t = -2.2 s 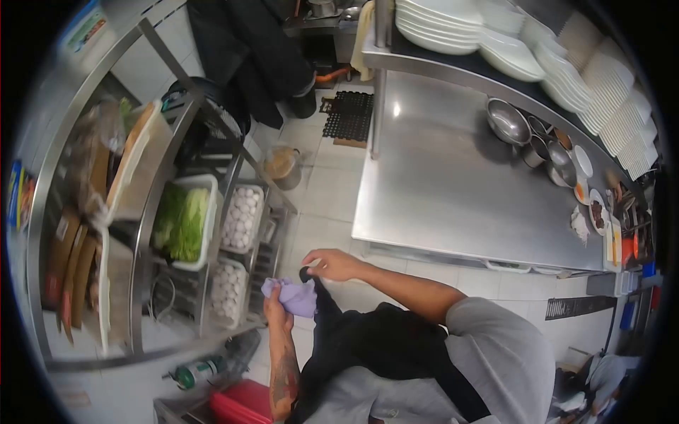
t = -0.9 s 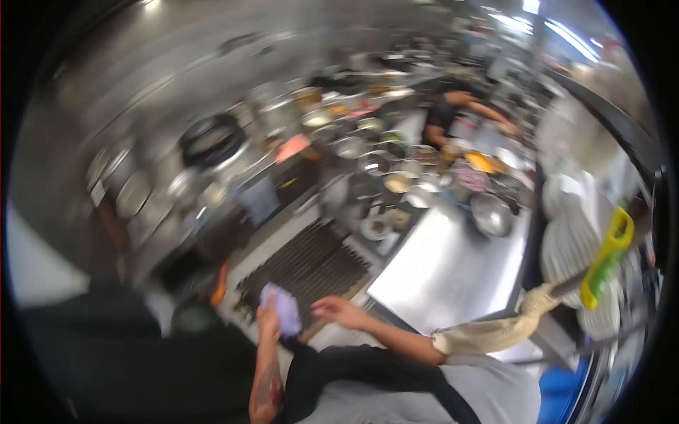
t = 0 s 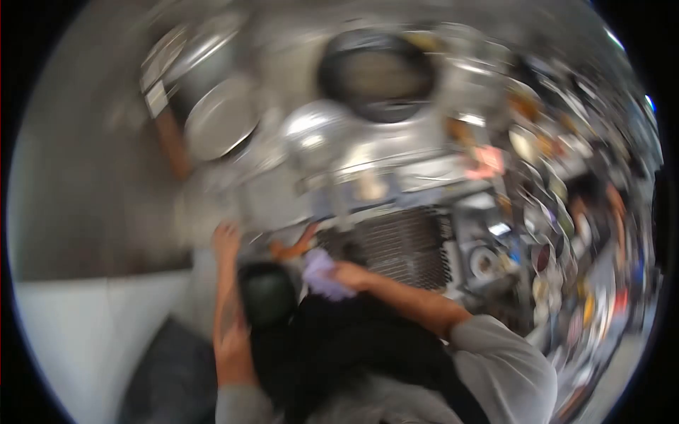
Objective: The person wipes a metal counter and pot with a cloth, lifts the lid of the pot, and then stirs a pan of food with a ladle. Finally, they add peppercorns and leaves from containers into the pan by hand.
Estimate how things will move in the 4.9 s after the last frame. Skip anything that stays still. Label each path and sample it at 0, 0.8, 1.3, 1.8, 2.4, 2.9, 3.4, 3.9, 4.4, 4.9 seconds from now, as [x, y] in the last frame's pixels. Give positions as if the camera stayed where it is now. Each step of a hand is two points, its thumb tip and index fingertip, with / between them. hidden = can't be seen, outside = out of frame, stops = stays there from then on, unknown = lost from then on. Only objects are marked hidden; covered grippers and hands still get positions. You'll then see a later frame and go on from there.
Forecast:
purple cloth: [324, 276] [205, 218] [195, 214] [260, 188] [282, 176] [297, 219] [260, 62] [243, 52] [198, 89] [212, 74]
metal tongs: hidden [157, 186] [179, 225] [185, 235] [197, 224] [210, 193] [212, 205] stops
left hand: [235, 224]/[231, 224] [153, 207]/[154, 214] [175, 256]/[179, 263] [182, 267]/[185, 275] [195, 251]/[197, 261] [221, 208]/[214, 209] [224, 167]/[230, 170] [220, 181]/[221, 182] [218, 192]/[222, 197] [218, 192]/[222, 197]
right hand: [318, 272]/[312, 274] [201, 232]/[200, 211] [199, 223]/[196, 206] [253, 203]/[257, 202] [284, 178]/[290, 163] [300, 200]/[298, 193] [258, 48]/[258, 50] [238, 40]/[238, 38] [208, 94]/[190, 97] [219, 82]/[205, 87]

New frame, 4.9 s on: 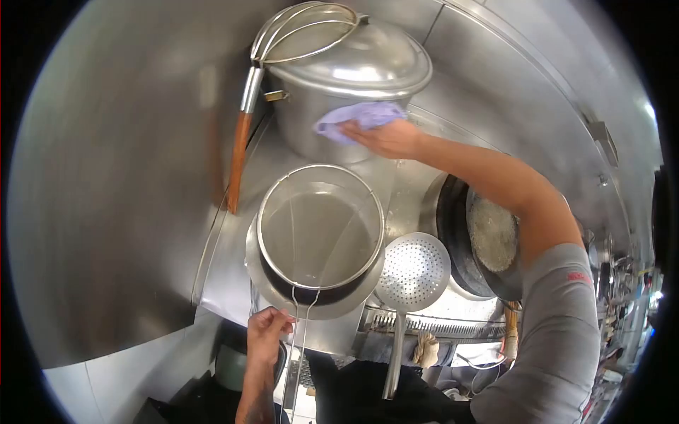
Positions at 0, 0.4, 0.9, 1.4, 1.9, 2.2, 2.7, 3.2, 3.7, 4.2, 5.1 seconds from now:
purple cloth: [358, 119] [375, 136] [493, 278] [510, 351] [510, 394] [496, 410] [486, 402] [485, 414] outside [483, 420] [496, 414]
wooden-handled spider strainer: [251, 90] [251, 90] [255, 88] [515, 154] [569, 356] [561, 375] [549, 373] [546, 391] [535, 413] [540, 406] [553, 400]
steel stockpot lid: [352, 55] [352, 55] [352, 55] [352, 55] [362, 50] [337, 55] [351, 47] [430, 73] [463, 117] [493, 115] [495, 99]
left hand: [285, 308]/[288, 317] [281, 307]/[284, 316] [250, 139]/[237, 124] [504, 264]/[495, 223] [395, 42]/[379, 26] [358, 19]/[345, 15] [379, 4]/[365, 9] [469, 64]/[461, 61] [492, 101]/[488, 98] [519, 126]/[516, 120] [505, 58]/[490, 58]
right hand: [358, 138]/[337, 129] [381, 146]/[371, 137] [514, 279]/[513, 248] [505, 365]/[508, 348] [512, 398]/[517, 388] [501, 410]/[506, 401] [494, 402]/[497, 394] [491, 418]/[494, 410] outside [488, 423]/[490, 418] [504, 416]/[506, 406]

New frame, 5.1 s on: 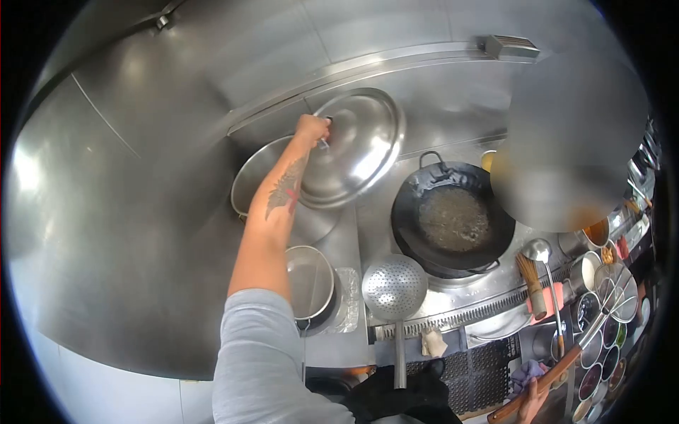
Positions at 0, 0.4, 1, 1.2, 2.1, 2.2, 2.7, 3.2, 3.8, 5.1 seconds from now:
purple cloth: [527, 377] [487, 365] [431, 330] [398, 283] [314, 169] [325, 165] [320, 164] [340, 181] [351, 187] [384, 272]
wooden-handled spider strainer: [589, 334] [559, 301] [477, 240] [325, 223] [192, 273] [193, 273] [192, 240] [184, 253] [191, 285] [206, 296]
steel stockpot lid: [347, 146] [281, 174] stops
left hand: [330, 117]/[325, 126] [271, 146]/[264, 150] [372, 251]/[375, 233] [362, 302]/[364, 283] [217, 326]/[212, 326] [219, 323]/[212, 326] [222, 296]/[212, 295] [214, 311]/[206, 315] [214, 339]/[209, 339] [257, 360]/[255, 365]
right hand: [534, 377]/[540, 364] [494, 363]/[505, 351] [421, 328]/[430, 310] [350, 325]/[348, 301] [316, 163]/[316, 159] [326, 162]/[327, 160] [330, 161]/[327, 158] [331, 184]/[333, 185] [359, 172]/[355, 172] [387, 263]/[382, 252]

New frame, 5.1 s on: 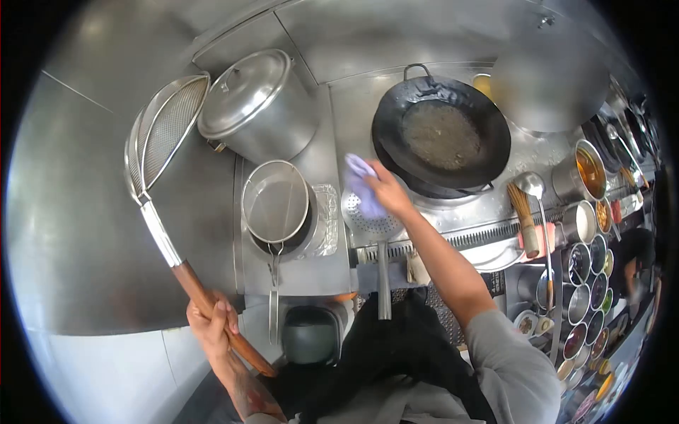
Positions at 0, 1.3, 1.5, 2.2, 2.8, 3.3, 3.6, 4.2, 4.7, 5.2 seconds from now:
purple cloth: [363, 185] [331, 133] [329, 182] [507, 269] [418, 232] [463, 303] [473, 307] [466, 310] [471, 301] [270, 230]
wooden-handled spider strainer: [159, 230] [155, 234] [158, 240] [151, 170] [315, 36] [523, 118] [560, 120] [555, 126] [541, 125] [200, 83]
steel stockpot lid: [244, 92] [244, 92] [244, 92] [244, 92] [244, 92] [245, 88] [228, 70] [245, 93] stops
left hand: [220, 298]/[221, 304] [202, 279]/[188, 271] [206, 288]/[203, 290] [199, 220]/[195, 225] [299, 123]/[299, 101] [223, 63]/[221, 66] [200, 49]/[197, 53] [235, 69]/[223, 65] [235, 131]/[230, 130] [208, 108]/[211, 97]
right hand: [366, 176]/[360, 164] [323, 138]/[326, 141] [322, 170]/[325, 168] [515, 267]/[508, 256] [350, 200]/[364, 179] [437, 258]/[450, 253] [450, 257]/[468, 254] [440, 262]/[459, 259] [447, 259]/[463, 254] [220, 204]/[239, 184]

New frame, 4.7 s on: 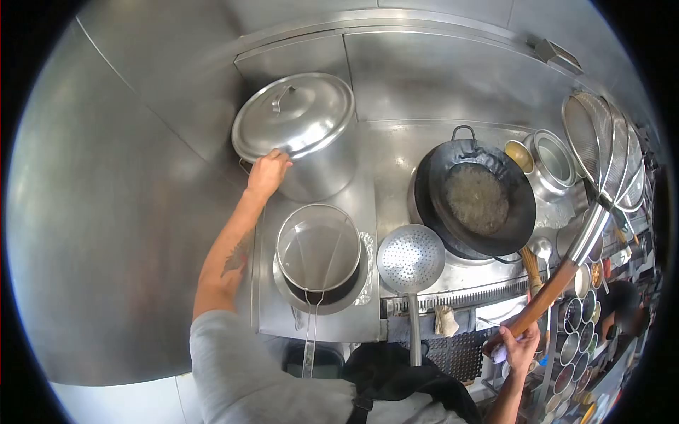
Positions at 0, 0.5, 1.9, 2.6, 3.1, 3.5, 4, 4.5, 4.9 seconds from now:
purple cloth: [500, 352] [329, 286] [514, 332] outside outside outside outside outside outside
wooden-handled spider strainer: [589, 233] [359, 92] [241, 165] stops
left hand: [290, 162]/[284, 160] [358, 161]/[340, 137] [382, 259]/[373, 259] [506, 414]/[504, 411] outside outside outside outside outside
right hand: [502, 324]/[513, 320] [304, 264]/[326, 243] [562, 338]/[545, 323] outside outside outside outside outside outside

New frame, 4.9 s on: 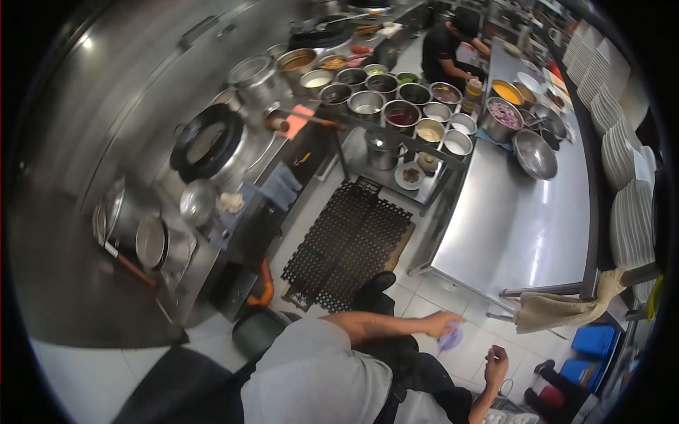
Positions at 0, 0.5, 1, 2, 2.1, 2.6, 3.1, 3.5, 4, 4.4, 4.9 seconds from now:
purple cloth: [451, 335] [480, 236] [523, 247] [538, 267] [538, 267] [538, 267] hidden hidden hidden hidden hidden
wide-rimmed steel oil pot: [173, 248] [173, 248] [173, 248] [173, 248] [173, 248] [173, 248] [173, 248] [173, 248] [175, 263] [168, 254] [168, 251]
foil-wrapped tray: [186, 257] [186, 257] [186, 257] [186, 257] [186, 257] [186, 257] [186, 257] [186, 257] [192, 243] [184, 236] [171, 234]
left hand: [450, 327]/[462, 322] [482, 260]/[489, 243] [529, 259]/[531, 246] [489, 284]/[484, 281] [474, 290]/[470, 289] [289, 299]/[291, 296] [177, 306]/[177, 304] [178, 286]/[180, 290] [175, 289]/[175, 289] [170, 276]/[170, 278] [160, 273]/[158, 273]
right hand: [492, 349]/[494, 345] [536, 326]/[548, 318] [555, 301]/[559, 296] [542, 345]/[539, 345] [534, 341]/[531, 341] [432, 308]/[430, 304] [242, 279]/[242, 273] [192, 244]/[196, 245] [193, 239]/[195, 242] [185, 229]/[189, 231] [185, 228]/[190, 225]

